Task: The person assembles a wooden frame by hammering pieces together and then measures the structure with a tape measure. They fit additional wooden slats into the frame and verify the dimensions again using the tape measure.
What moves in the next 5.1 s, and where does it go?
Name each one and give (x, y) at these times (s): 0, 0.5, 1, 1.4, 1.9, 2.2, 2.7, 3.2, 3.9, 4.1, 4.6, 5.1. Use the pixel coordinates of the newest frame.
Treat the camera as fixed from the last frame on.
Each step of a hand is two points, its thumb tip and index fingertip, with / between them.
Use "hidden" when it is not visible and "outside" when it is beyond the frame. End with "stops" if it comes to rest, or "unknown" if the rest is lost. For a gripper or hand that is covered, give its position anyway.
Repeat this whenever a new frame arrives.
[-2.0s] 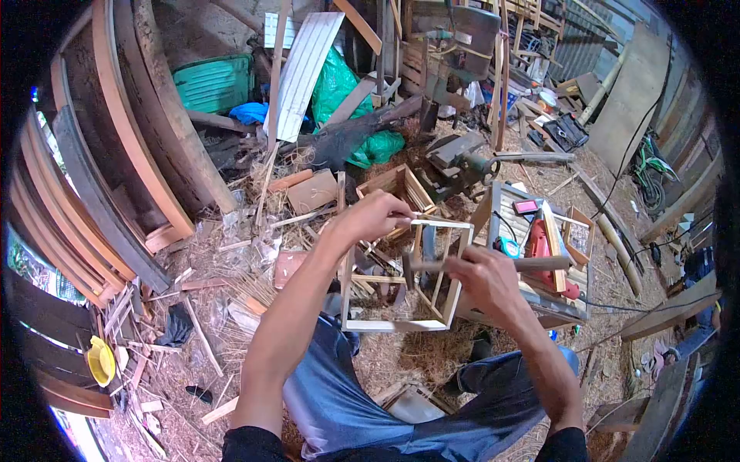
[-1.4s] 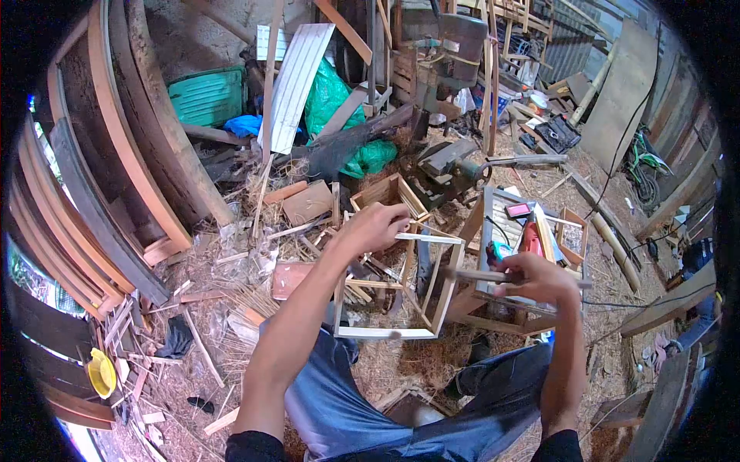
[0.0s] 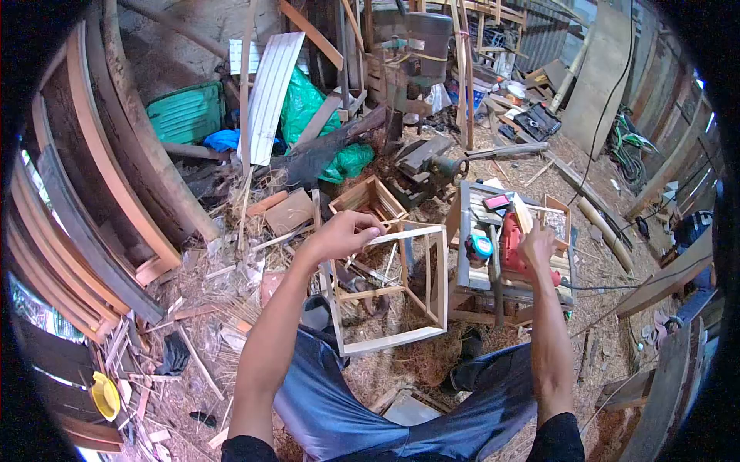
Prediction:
wooden box frame: (387, 289) (389, 284) (388, 281) (386, 280) (386, 279) (388, 277) (388, 276) (392, 276) (392, 278) (401, 275) (389, 245) (378, 203)
flat wooden slat: (526, 225) (532, 215) (411, 269) (398, 265) (403, 274) (401, 279) (402, 271) (403, 267) (408, 283) (416, 280) (397, 234) (381, 197)
left hand: (381, 226)/(382, 230) (380, 229)/(382, 229) (373, 234)/(378, 224) (373, 234)/(380, 222) (372, 237)/(380, 222) (373, 234)/(380, 223) (369, 231)/(378, 218) (370, 232)/(379, 219) (398, 235)/(389, 235) (400, 230)/(390, 234) (344, 186)/(340, 206) (323, 185)/(328, 196)
right hand: (527, 232)/(536, 220) (525, 211)/(536, 210) (411, 278)/(411, 257) (401, 279)/(404, 251) (407, 276)/(401, 274) (410, 275)/(398, 273) (405, 276)/(405, 255) (405, 275)/(405, 254) (431, 268)/(432, 263) (444, 318)/(461, 346) (465, 252)/(447, 258) (437, 186)/(425, 184)

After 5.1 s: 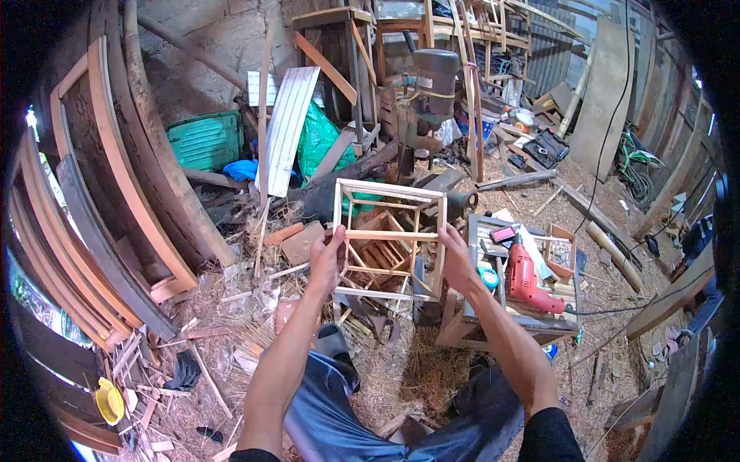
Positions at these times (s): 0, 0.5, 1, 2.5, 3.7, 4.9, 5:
wooden box frame: (388, 240) (390, 243) (393, 243) (401, 247) (403, 241) (408, 245) (409, 245)
flat wooden slat: (391, 236) (390, 236) (396, 238) (402, 242) (405, 238) (443, 258) (447, 258)
blue tape measure: (487, 276) (487, 276) (487, 276) (487, 276) (482, 275) (393, 250) (392, 250)
left hand: (339, 223)/(342, 233) (340, 223)/(346, 237) (343, 228)/(346, 239) (352, 233)/(356, 234) (354, 221)/(357, 231) (383, 240)/(383, 232) (381, 242)/(381, 235)
right hand: (443, 224)/(432, 222) (441, 228)/(433, 225) (446, 227)/(436, 226) (450, 235)/(442, 230) (481, 273)/(481, 250) (382, 257)/(400, 239) (382, 259)/(397, 238)

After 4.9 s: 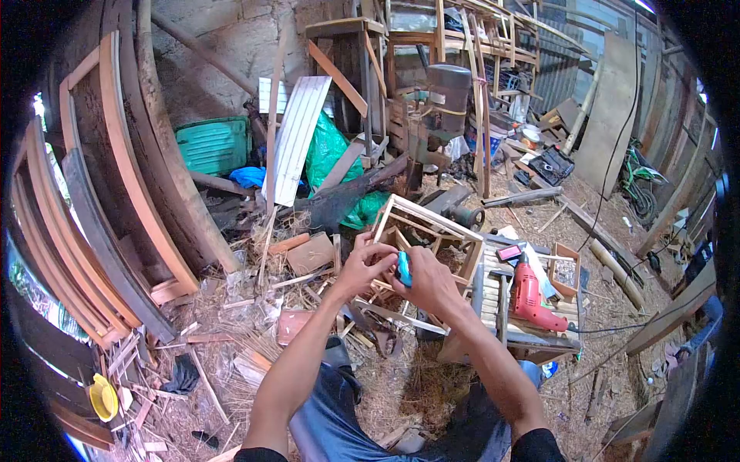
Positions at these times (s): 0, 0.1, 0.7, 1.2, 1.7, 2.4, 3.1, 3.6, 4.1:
wooden box frame: (419, 263) (419, 263) (415, 271) (398, 286) (400, 306) (405, 318) (409, 320) (400, 269) (376, 241)
flat wooden slat: (453, 277) (456, 277) (417, 272) (402, 286) (404, 305) (405, 324) (405, 325) (398, 271) (373, 225)
blue tape measure: (404, 268) (402, 267) (499, 262) (507, 273) (500, 277) (492, 285) (489, 286) (538, 259) (470, 299)
left hand: (394, 258)/(394, 250) (392, 259)/(391, 252) (384, 261)/(371, 226) (368, 247)/(370, 234) (393, 250)/(394, 243) (398, 277)/(406, 269) (397, 277)/(403, 269) (341, 239)/(349, 229) (362, 256)/(359, 250)
right hand: (394, 275)/(411, 258) (393, 277)/(409, 256) (484, 259)/(486, 254) (495, 268)/(494, 267) (485, 272)/(488, 267) (476, 283)/(483, 282) (476, 286)/(481, 282) (529, 242)/(529, 246) (455, 288)/(456, 289)

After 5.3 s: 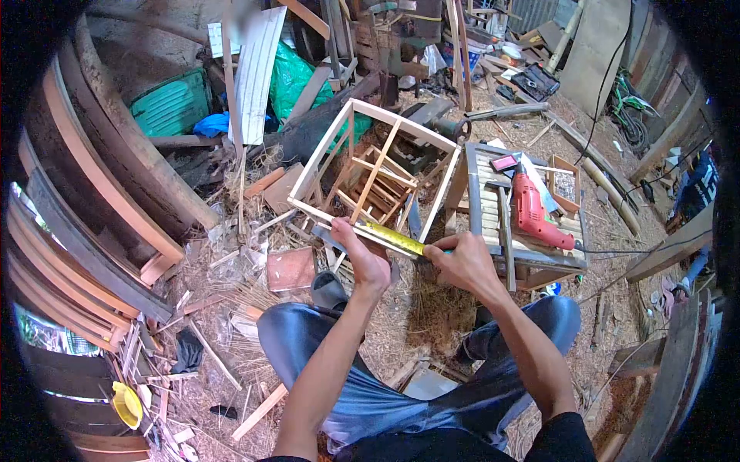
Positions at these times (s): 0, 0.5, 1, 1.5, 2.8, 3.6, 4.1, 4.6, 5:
wooden box frame: (376, 182) (376, 182) (374, 181) (373, 182) (368, 195) (384, 206) (376, 213) (382, 214) (384, 212)
flat wooden slat: (376, 171) (377, 170) (376, 170) (372, 177) (365, 192) (372, 203) (372, 207) (378, 207) (381, 204)
blue tape measure: (445, 253) (443, 258) (442, 258) (475, 190) (468, 188) (473, 188) stops
left hand: (333, 221)/(353, 217) (339, 215)/(353, 215) (343, 214)/(353, 214) (340, 216)/(354, 230) (331, 213)/(282, 213) (382, 146)/(398, 134) (377, 153)/(393, 149) (391, 156)/(394, 148) (398, 162)/(394, 152)
right hand: (431, 245)/(439, 244) (431, 248)/(438, 250) (427, 250)/(434, 249) (464, 178)/(467, 185) (460, 178)/(461, 181) (464, 181)/(464, 181) (462, 178)/(465, 181) (465, 184)/(468, 190) (467, 182)/(471, 185)

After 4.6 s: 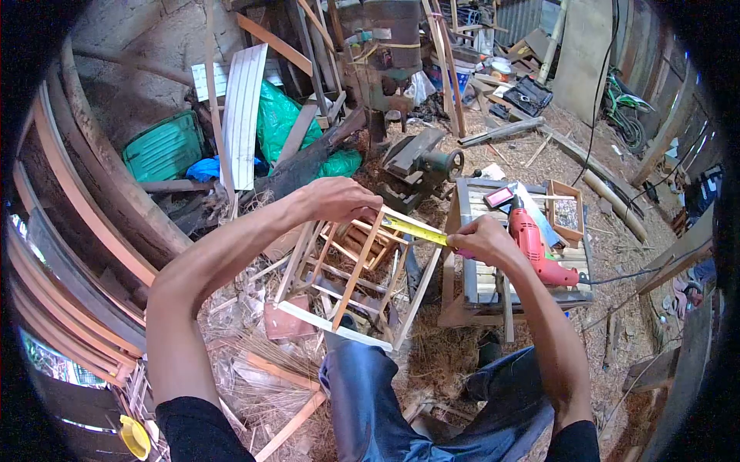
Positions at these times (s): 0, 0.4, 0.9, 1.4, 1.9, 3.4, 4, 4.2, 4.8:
flat wooden slat: (358, 270) (360, 269) (348, 280) (346, 283) (349, 285) (365, 277) (365, 288) stops
blue tape measure: (462, 245) (465, 243) (456, 238) (459, 242) (448, 237) (477, 246) (470, 243) stops
left hand: (369, 214)/(372, 205) (376, 222)/(371, 210) (371, 212)/(365, 207) (371, 212)/(375, 202) (376, 211)/(361, 207) (378, 195)/(390, 184) (399, 230)/(403, 214) (399, 228)/(398, 220) (397, 226)/(393, 224)
right hand: (452, 238)/(457, 242) (454, 236)/(460, 236) (444, 230)/(450, 231) (453, 233)/(452, 232) (438, 233)/(435, 224) (467, 239)/(472, 238) (461, 234)/(467, 232) stops

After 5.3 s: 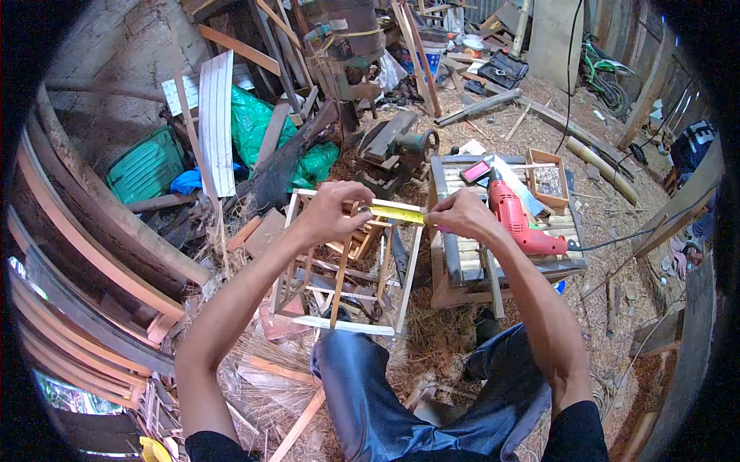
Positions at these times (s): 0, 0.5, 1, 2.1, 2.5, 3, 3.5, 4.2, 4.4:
flat wooden slat: (341, 275) (339, 265) (342, 263) (343, 262) (344, 263) (337, 283) (327, 281) (336, 259) (356, 246)
blue tape measure: (442, 222) (443, 222) (447, 222) (445, 217) (445, 215) (440, 215) (423, 197) (445, 222) (471, 230)
left hand: (368, 210)/(368, 199) (339, 208)/(356, 193) (343, 209)/(354, 192) (337, 213)/(356, 196) (351, 206)/(357, 186) (353, 206)/(353, 214) (357, 209)/(349, 211) (329, 197)/(338, 200) (322, 171)/(334, 171)
right hand: (431, 215)/(435, 215) (431, 214)/(438, 214) (434, 216)/(439, 218) (432, 212)/(439, 210) (432, 210)/(440, 208) (429, 209)/(436, 208) (411, 190)/(409, 185) (437, 183)/(438, 204) (452, 200)/(467, 218)

